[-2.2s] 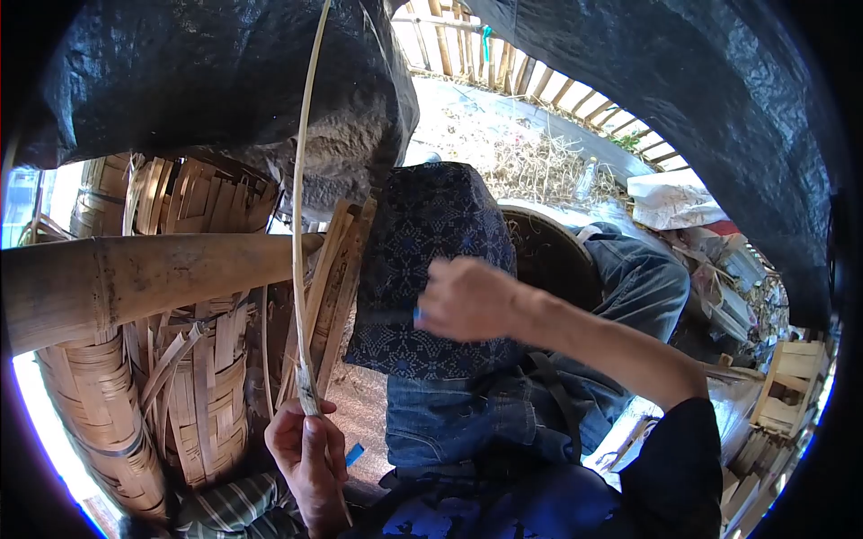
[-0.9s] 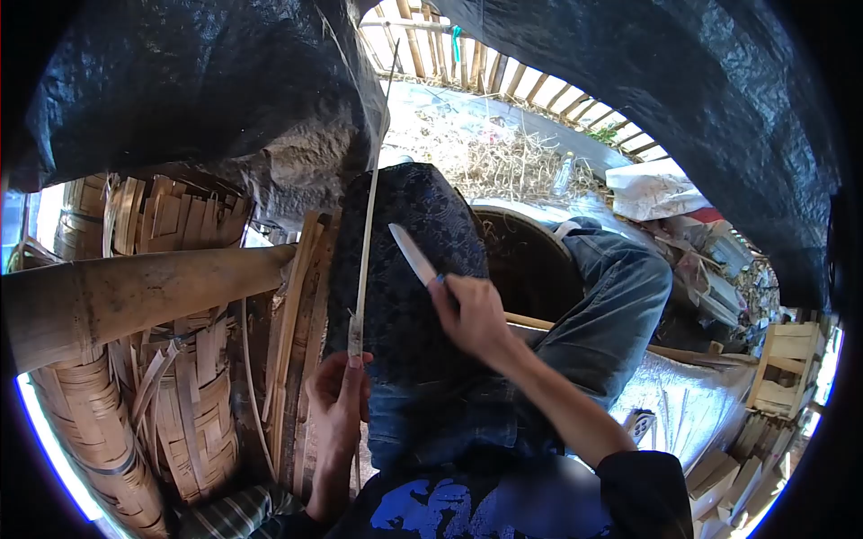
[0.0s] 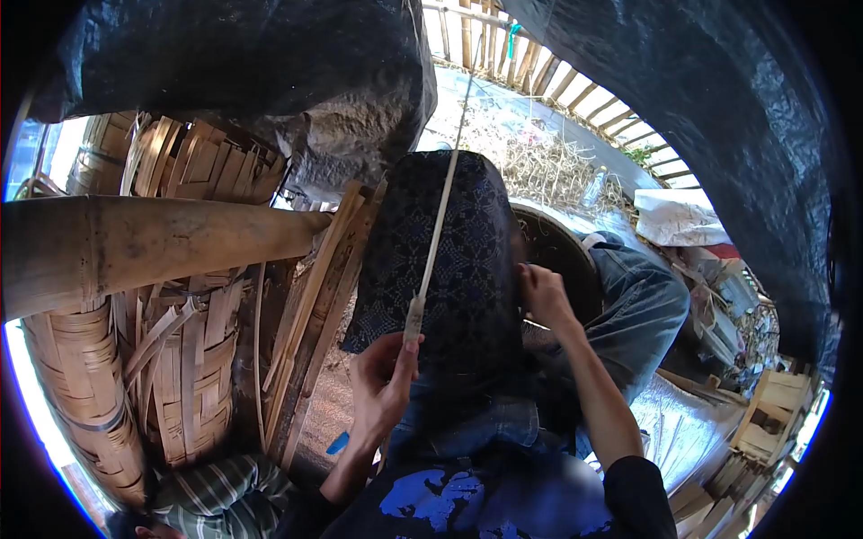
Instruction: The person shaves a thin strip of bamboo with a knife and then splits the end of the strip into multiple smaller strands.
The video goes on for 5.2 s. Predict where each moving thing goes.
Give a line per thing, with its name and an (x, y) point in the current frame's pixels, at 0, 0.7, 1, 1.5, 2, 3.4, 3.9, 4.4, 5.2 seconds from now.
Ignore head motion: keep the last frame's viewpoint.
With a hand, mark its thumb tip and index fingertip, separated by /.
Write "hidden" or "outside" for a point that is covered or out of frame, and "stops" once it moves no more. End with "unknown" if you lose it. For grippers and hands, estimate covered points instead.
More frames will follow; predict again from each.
thin bamboo strip: (438, 232) (460, 262) (467, 259) (472, 259) stops
knife with blue handle: (519, 256) (501, 233) (491, 250) (504, 237) (508, 219) (495, 317) (489, 271) (474, 297) (477, 327)
left hand: (410, 343)/(417, 342) (422, 367)/(419, 355) (427, 363)/(425, 349) (426, 365)/(425, 349) (431, 363)/(428, 344) (437, 359)/(432, 341) (442, 362)/(437, 344) stops
right hand: (528, 253)/(534, 269) (524, 229)/(532, 241) (517, 252)/(523, 262) (525, 240)/(533, 251) (526, 235)/(533, 251) (503, 326)/(517, 328) (498, 288)/(522, 296) (488, 313)/(514, 321) (485, 344)/(516, 349)

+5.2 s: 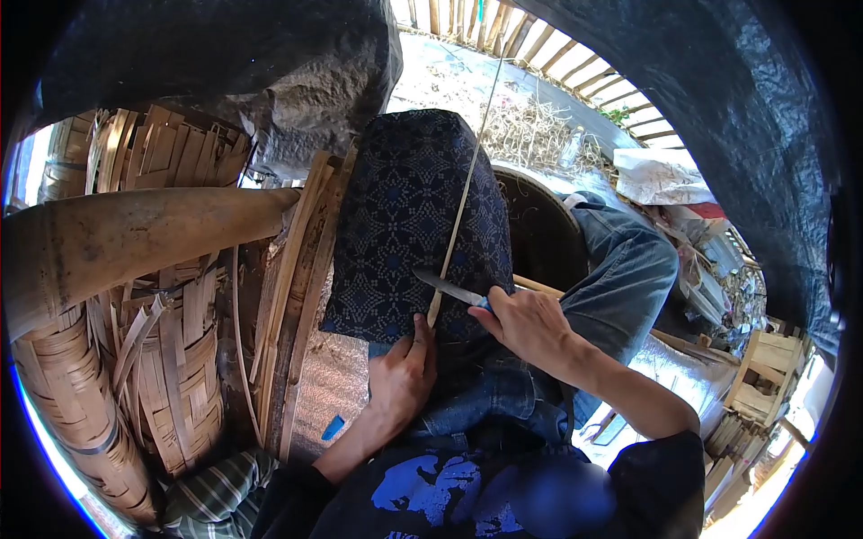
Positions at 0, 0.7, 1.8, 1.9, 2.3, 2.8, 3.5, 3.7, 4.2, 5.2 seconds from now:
thin bamboo strip: (457, 225) (451, 223) (434, 210) (437, 212) (454, 204) (446, 219) (442, 231) (448, 231) (455, 230) (452, 218)
knife with blue handle: (462, 294) hidden (501, 119) (485, 139) (480, 193) (479, 178) (463, 219) (471, 219) stops
left hand: (431, 337)/(421, 314) (425, 338)/(419, 320) (405, 341)/(407, 335) (402, 340)/(406, 337) (413, 333)/(420, 335) (405, 357)/(410, 354) (382, 353)/(391, 348) (387, 352)/(397, 347) (396, 353)/(404, 346) (403, 349)/(407, 341)
right hand: (473, 311)/(506, 315) (497, 199)/(508, 208) (518, 135)/(521, 146) (512, 140)/(514, 155) (497, 193)/(505, 213) (504, 184)/(505, 214) (485, 223)/(495, 249) (489, 223)/(501, 247) (496, 214)/(510, 242) (491, 219)/(504, 254)

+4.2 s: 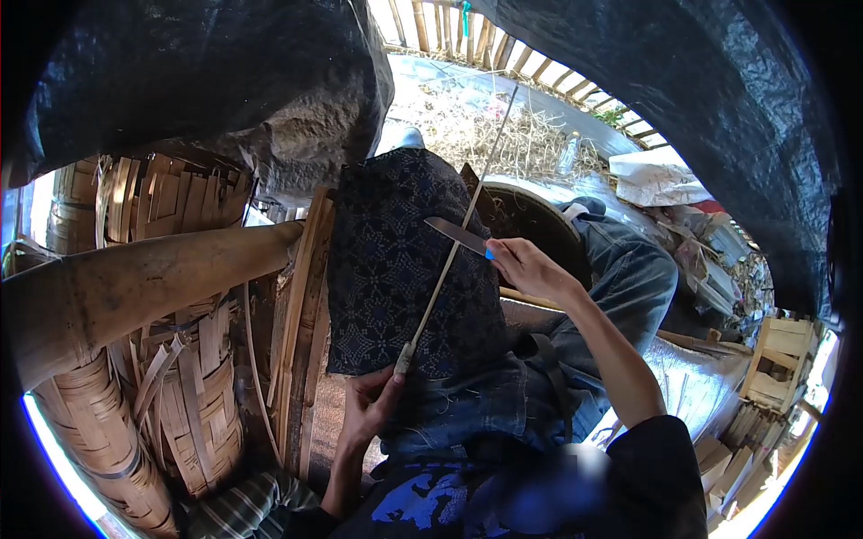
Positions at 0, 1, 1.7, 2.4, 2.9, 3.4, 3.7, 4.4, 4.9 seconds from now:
thin bamboo strip: (452, 256) (448, 245) (454, 251) (451, 255) (450, 258) (464, 261) (466, 267) (456, 265) (455, 261)
knife with blue handle: (469, 240) (465, 240) (455, 286) (449, 314) (450, 309) (451, 314) (449, 330) stops
left hand: (402, 376)/(410, 369) (408, 372)/(412, 363) (410, 372)/(415, 365) (417, 371)/(424, 368) (415, 371)/(424, 366) (423, 373)/(431, 368) (429, 375)/(435, 373) (428, 369)/(436, 369) (430, 372)/(429, 363)
right hand: (490, 238)/(506, 263) (486, 243)/(501, 276) (474, 285)/(492, 314) (468, 323)/(487, 340) (477, 301)/(484, 314) (470, 315)/(488, 341) (466, 332)/(491, 353) (463, 348)/(480, 338) (460, 348)/(476, 338)

